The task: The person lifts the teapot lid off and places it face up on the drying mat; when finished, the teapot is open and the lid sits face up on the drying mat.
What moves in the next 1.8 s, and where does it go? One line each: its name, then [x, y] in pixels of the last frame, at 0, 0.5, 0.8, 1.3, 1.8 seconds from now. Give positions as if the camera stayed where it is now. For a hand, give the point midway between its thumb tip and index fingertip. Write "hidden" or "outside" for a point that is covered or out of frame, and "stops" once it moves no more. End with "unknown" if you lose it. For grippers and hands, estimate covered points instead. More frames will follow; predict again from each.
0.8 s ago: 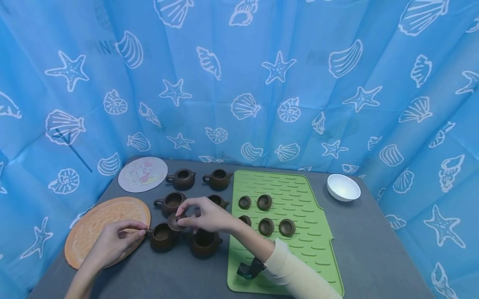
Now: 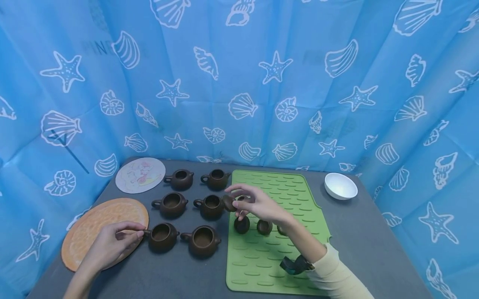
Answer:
brown clay teapot lid: [229, 203] [257, 196] [270, 192] [281, 195] [281, 203]
right hand: [234, 197] [262, 191] [274, 189] [285, 193] [285, 202]

